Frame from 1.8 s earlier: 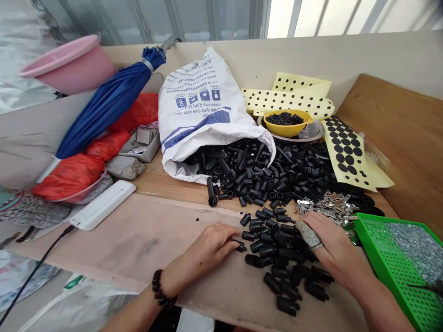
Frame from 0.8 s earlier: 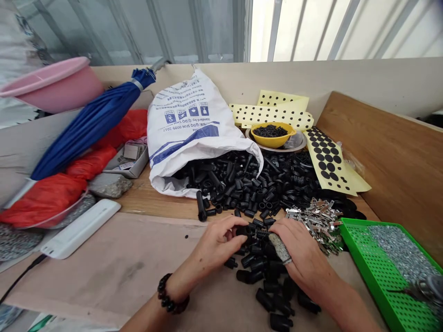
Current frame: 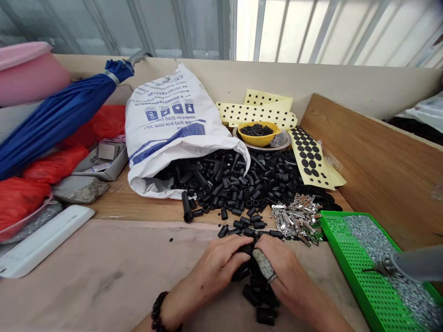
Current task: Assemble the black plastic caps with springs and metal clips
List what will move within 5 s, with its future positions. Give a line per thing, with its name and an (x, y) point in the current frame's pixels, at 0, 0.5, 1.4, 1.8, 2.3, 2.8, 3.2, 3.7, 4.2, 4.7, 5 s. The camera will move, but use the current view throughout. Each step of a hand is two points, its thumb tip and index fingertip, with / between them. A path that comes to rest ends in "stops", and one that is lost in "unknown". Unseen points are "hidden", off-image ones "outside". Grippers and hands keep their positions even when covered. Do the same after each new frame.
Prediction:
black plastic cap: (248, 247) (248, 255) (255, 260) (250, 256) (250, 252) (250, 252) (249, 249) (247, 245) (246, 247) (230, 236) (229, 244)
left hand: (246, 253)/(256, 241) (246, 259)/(258, 250) (252, 265)/(262, 254) (252, 258)/(260, 255) (251, 254)/(259, 250) (251, 254)/(258, 251) (249, 246)/(256, 250) (249, 250)/(257, 247) (248, 248)/(256, 244) (232, 242)/(237, 235) (228, 248)/(236, 243)
right hand: (265, 260)/(253, 261) (264, 271)/(253, 273) (265, 266)/(269, 282) (266, 270)/(260, 276) (265, 263)/(266, 277) (263, 267)/(263, 276) (260, 255)/(257, 262) (262, 257)/(257, 264) (260, 252)/(260, 266) (274, 228)/(269, 234) (287, 220)/(276, 218)

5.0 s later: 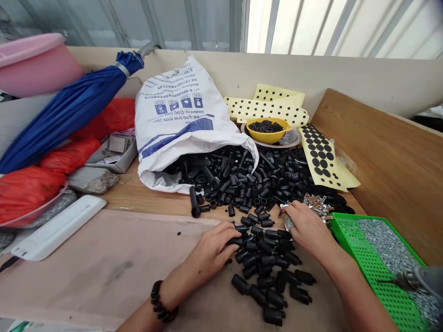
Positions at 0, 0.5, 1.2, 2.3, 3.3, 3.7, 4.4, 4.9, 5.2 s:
black plastic cap: hidden hidden hidden (258, 231) (267, 254) (275, 261) (279, 264) (267, 247) (255, 239)
left hand: (236, 245)/(244, 241) (231, 215)/(236, 215) (223, 215)/(226, 217) (259, 235)/(267, 230) (269, 257)/(279, 255) (276, 258)/(279, 262) (277, 271)/(289, 260) (271, 251)/(276, 245) (257, 241)/(265, 238)
right hand: (296, 220)/(284, 217) (284, 213)/(276, 209) (281, 213)/(269, 209) (278, 236)/(264, 227) (283, 264)/(278, 272) (289, 270)/(284, 279) (286, 269)/(294, 286) (286, 250)/(286, 266) (289, 220)/(279, 217)

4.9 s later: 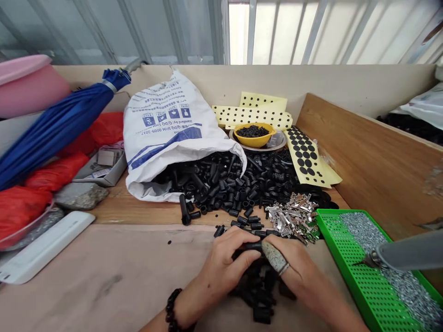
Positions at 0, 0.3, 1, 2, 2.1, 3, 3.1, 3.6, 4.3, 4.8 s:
black plastic cap: (253, 247) (243, 241) hidden hidden hidden hidden hidden hidden hidden hidden
black plastic cap: hidden hidden hidden (246, 219) (248, 220) (253, 224) (255, 226) (255, 234) (254, 237) (255, 240)
left hand: (256, 251)/(260, 245) (245, 243)/(252, 240) (233, 219)/(238, 221) (244, 223)/(247, 221) (245, 225)/(248, 222) (256, 226)/(255, 222) (255, 227)/(255, 223) (256, 240)/(261, 235) (256, 240)/(261, 236) (256, 243)/(263, 241)
right hand: (270, 249)/(270, 265) (277, 220)/(267, 218) (277, 208)/(270, 209) (266, 224)/(254, 221) (268, 227)/(256, 225) (272, 223)/(261, 213) (271, 227)/(264, 227) (274, 242)/(269, 248) (268, 248)/(264, 254) (267, 246)/(270, 263)

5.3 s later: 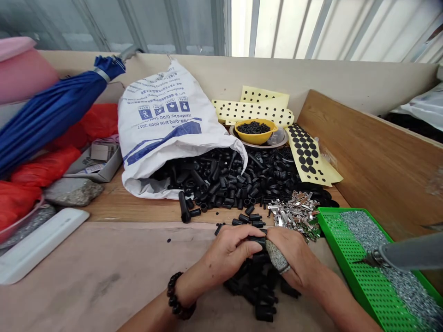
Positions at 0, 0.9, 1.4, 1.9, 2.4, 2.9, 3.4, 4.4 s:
black plastic cap: (258, 241) (249, 217) (245, 222) hidden hidden hidden hidden hidden
black plastic cap: hidden hidden hidden hidden hidden (247, 202) (252, 210) (261, 220)
left hand: (259, 243)/(266, 240) (246, 221)/(252, 217) (241, 221)/(247, 222) (251, 206)/(252, 208) (251, 209)/(248, 210) (249, 205)/(250, 203) (250, 210)/(257, 209) (262, 223)/(269, 220)
right hand: (270, 250)/(269, 258) (272, 215)/(264, 214) (278, 216)/(269, 211) (272, 212)/(269, 210) (272, 210)/(270, 208) (281, 208)/(276, 208) (286, 226)/(273, 226) (275, 227)/(270, 235)

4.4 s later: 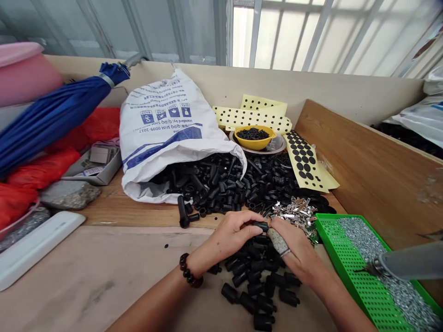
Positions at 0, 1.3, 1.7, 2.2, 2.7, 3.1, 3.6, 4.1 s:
black plastic cap: (260, 226) (262, 237) (264, 235) (264, 235) (257, 230) hidden hidden hidden
left hand: (261, 228)/(268, 226) (264, 240)/(271, 240) (266, 240)/(272, 237) (267, 238)/(272, 237) (259, 231)/(262, 231) (241, 213)/(245, 218) (244, 212)/(248, 217) (261, 226)/(268, 224)
right hand: (274, 233)/(269, 241) (274, 244)/(271, 254) (283, 245)/(274, 249) (283, 247)/(276, 253) (283, 222)/(271, 219) (269, 215)/(263, 214) (278, 208)/(267, 199) (274, 218)/(269, 213)

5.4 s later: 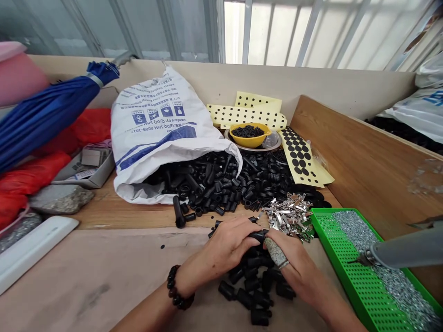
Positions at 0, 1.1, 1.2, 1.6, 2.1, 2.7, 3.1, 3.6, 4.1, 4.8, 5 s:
black plastic cap: (258, 236) (255, 245) (256, 245) (258, 248) (255, 252) (253, 248) (254, 249) (252, 250) (249, 248) (202, 243) (205, 244)
left hand: (258, 240)/(263, 235) (258, 247)/(264, 247) (258, 247)/(263, 244) (256, 252)/(263, 246) (252, 252)/(260, 258) (254, 250)/(258, 246) (254, 253)/(260, 247) (252, 251)/(259, 255) (250, 250)/(260, 252) (205, 248)/(213, 242) (207, 249)/(214, 242)
right hand: (273, 247)/(262, 252) (269, 253)/(268, 263) (269, 251)/(269, 264) (269, 253)/(273, 267) (266, 262)/(260, 269) (269, 255)/(266, 268) (269, 256)/(267, 268) (264, 264)/(262, 273) (262, 254)/(258, 264) (272, 210)/(261, 208) (265, 210)/(256, 209)

